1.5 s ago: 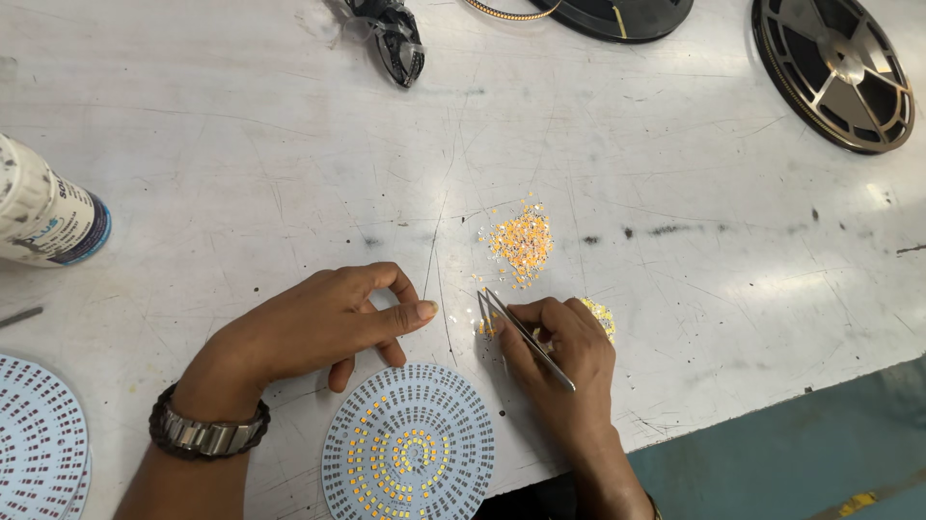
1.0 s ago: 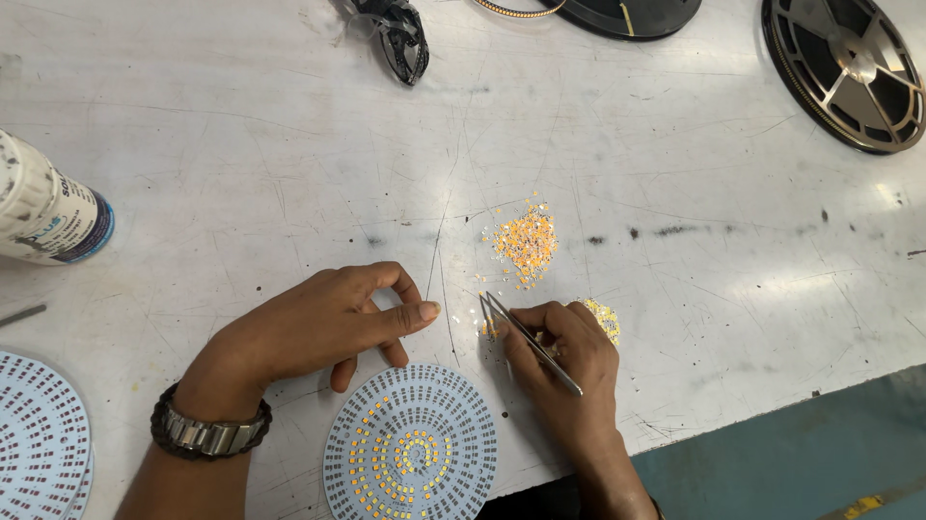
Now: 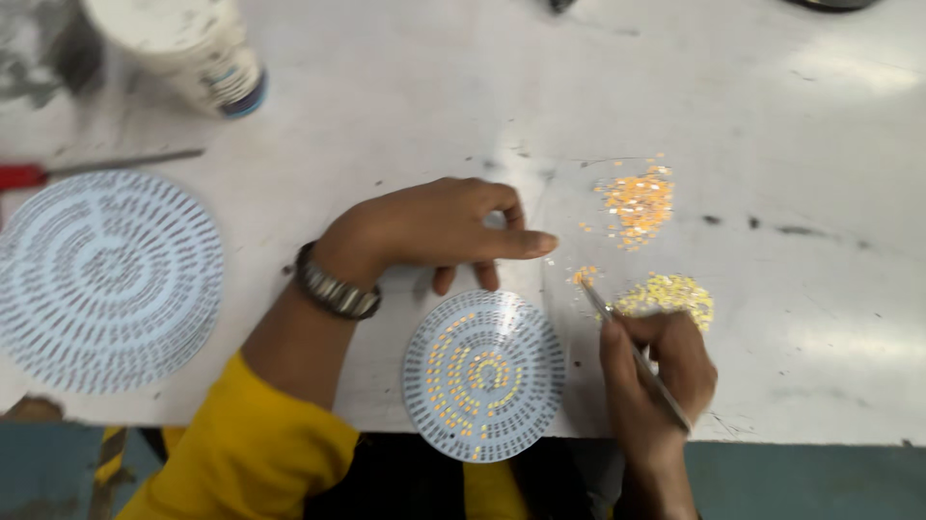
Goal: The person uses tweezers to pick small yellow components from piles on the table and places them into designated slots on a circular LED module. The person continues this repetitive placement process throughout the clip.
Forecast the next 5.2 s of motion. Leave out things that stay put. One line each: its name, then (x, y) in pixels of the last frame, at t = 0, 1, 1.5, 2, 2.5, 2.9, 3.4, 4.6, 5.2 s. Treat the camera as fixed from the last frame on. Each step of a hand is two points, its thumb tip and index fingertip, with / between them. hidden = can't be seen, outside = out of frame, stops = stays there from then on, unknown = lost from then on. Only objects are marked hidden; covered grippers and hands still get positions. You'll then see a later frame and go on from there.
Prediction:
metal tweezers: (637, 357) (531, 404) (657, 453) (628, 384) (608, 373) (595, 366) (600, 364) (537, 413) (526, 414)
right hand: (607, 324)/(619, 327) (497, 386)/(511, 372) (630, 430)/(642, 416) (605, 357)/(615, 350) (580, 350)/(593, 334) (564, 347)/(581, 327) (569, 343)/(586, 326) (503, 388)/(516, 375) (497, 389)/(507, 377)

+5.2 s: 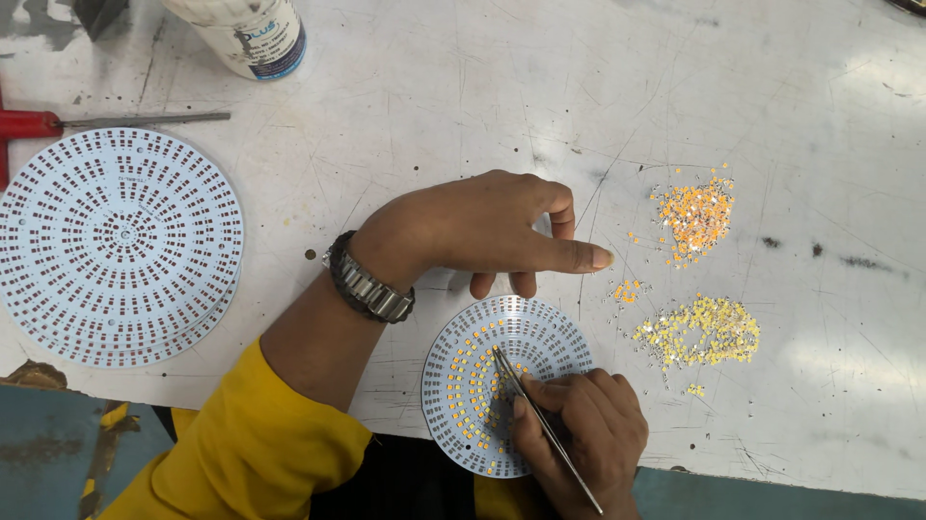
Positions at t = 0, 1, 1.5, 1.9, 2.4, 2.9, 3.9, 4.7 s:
metal tweezers: (548, 430) (633, 388) (627, 385) (622, 388) (585, 446) (544, 433) (621, 381) (576, 446)
right hand: (518, 399)/(532, 389) (609, 357)/(625, 345) (599, 354)/(618, 347) (596, 357)/(617, 345) (547, 401)/(564, 388) (518, 398)/(533, 390) (593, 348)/(611, 339) (546, 397)/(564, 395)

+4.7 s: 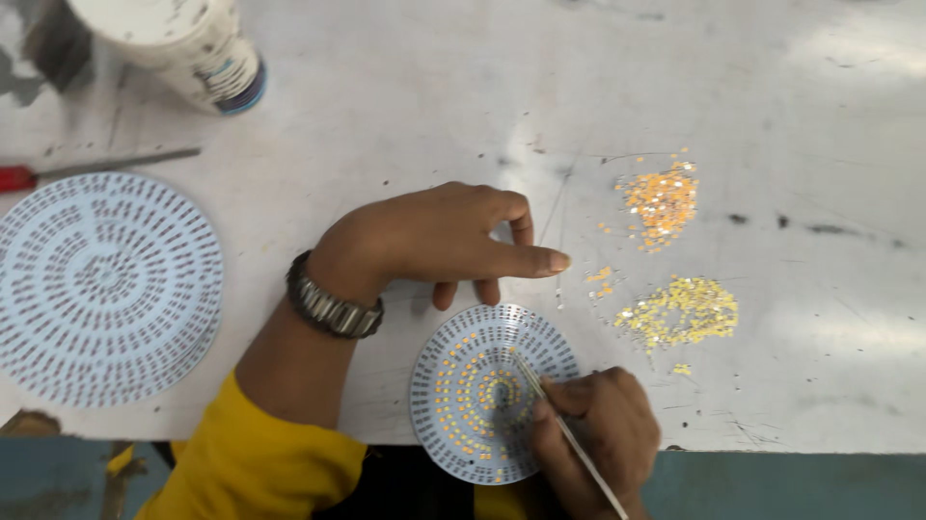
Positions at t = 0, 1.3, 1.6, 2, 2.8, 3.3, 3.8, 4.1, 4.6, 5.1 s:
metal tweezers: (570, 436) (650, 517) (678, 473) outside (658, 402) (603, 439) (575, 430) (573, 432) (726, 396) (664, 419)
circular LED board with yellow chips: (496, 393) (495, 395) (494, 372) (506, 383) (513, 396) stops
left hand: (559, 269)/(509, 263) (558, 287)/(501, 267) (531, 247)/(484, 237) (510, 238)/(469, 233) (529, 264)/(483, 256) (552, 282)/(525, 269) (558, 286)/(526, 272) (558, 285)/(525, 271) (557, 281)/(519, 270) (548, 284)/(514, 271)
right hand: (537, 391)/(553, 388) (666, 513)/(627, 497) (687, 470)/(654, 463) outside/(641, 511) (628, 372)/(639, 359) (567, 420)/(575, 402) (538, 416)/(548, 399) (535, 415)/(548, 400) (700, 352)/(711, 347) (625, 390)/(641, 383)

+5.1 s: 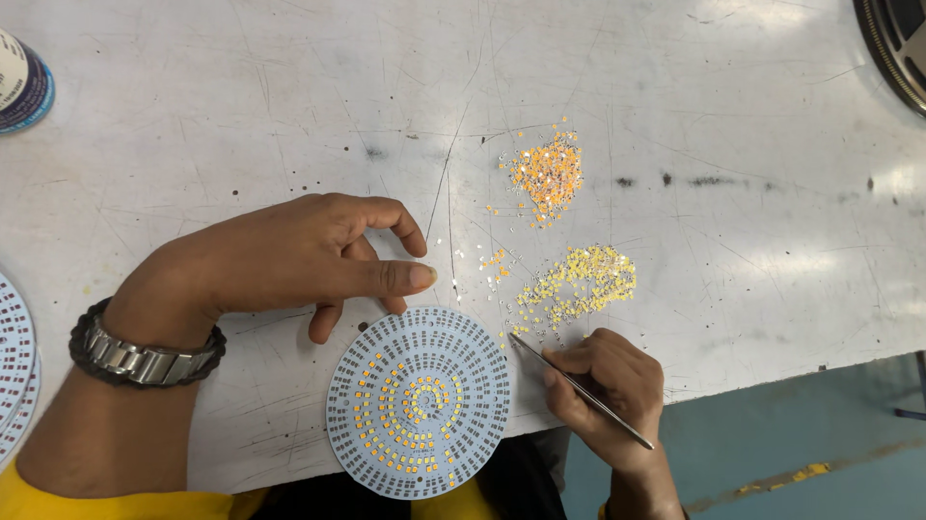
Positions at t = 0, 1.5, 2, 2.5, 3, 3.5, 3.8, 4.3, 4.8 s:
metal tweezers: (580, 390) (481, 445) (486, 434) (542, 425) (581, 410) (571, 404) (572, 402) (477, 432) (472, 418)
right hand: (542, 368)/(557, 359) (443, 418)/(456, 407) (449, 417)/(459, 399) (498, 395)/(509, 382) (547, 382)/(558, 374) (536, 381)/(552, 371) (537, 379)/(553, 369) (442, 426)/(448, 404) (440, 416)/(441, 393)

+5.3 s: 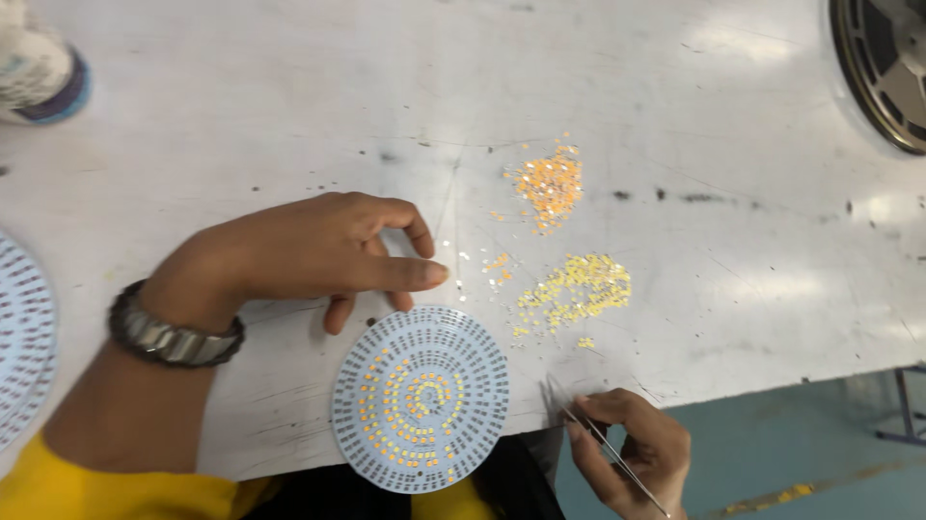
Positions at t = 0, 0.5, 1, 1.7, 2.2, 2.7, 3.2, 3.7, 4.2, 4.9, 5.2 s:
metal tweezers: (609, 448) (583, 404) (567, 390) (566, 387) (577, 388) (527, 430) (477, 411) (588, 385) (586, 385) (472, 414) (469, 417)
right hand: (575, 424)/(583, 404) (556, 377)/(565, 373) (541, 363)/(555, 355) (543, 366)/(556, 353) (550, 361)/(560, 350) (484, 405)/(495, 388) (439, 401)/(448, 385) (562, 353)/(570, 350) (561, 357)/(569, 350) (438, 400)/(450, 386) (432, 404)/(443, 384)

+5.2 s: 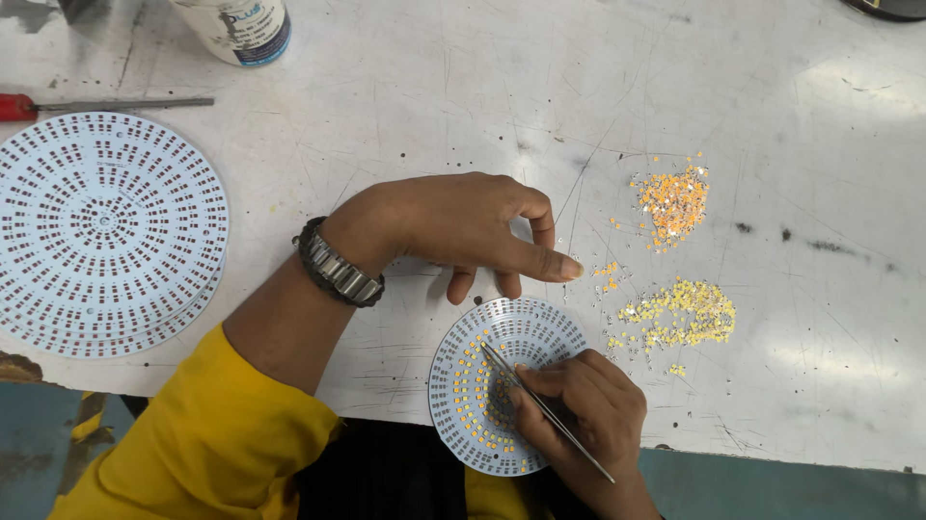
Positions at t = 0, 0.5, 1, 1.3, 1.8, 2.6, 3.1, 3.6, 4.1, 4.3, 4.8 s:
metal tweezers: (548, 413) (667, 415) (660, 416) (658, 416) (547, 412) (673, 421) (656, 423) (654, 426) (652, 426) (612, 458) (556, 432)
left hand: (571, 279)/(529, 267) (561, 278)/(524, 265) (562, 279)/(526, 265) (563, 278)/(521, 263) (572, 279)/(528, 266) (566, 276)/(528, 257) (551, 275)/(515, 261) (554, 278)/(518, 263) (562, 280)/(524, 262) stops
right hand: (512, 391)/(528, 375) (644, 380)/(652, 376) (634, 383)/(647, 376) (636, 382)/(650, 375) (517, 383)/(533, 376) (650, 384)/(661, 382) (634, 389)/(647, 385) (628, 395)/(645, 389) (628, 393)/(646, 395) (575, 413)/(596, 409) (527, 404)/(542, 395)

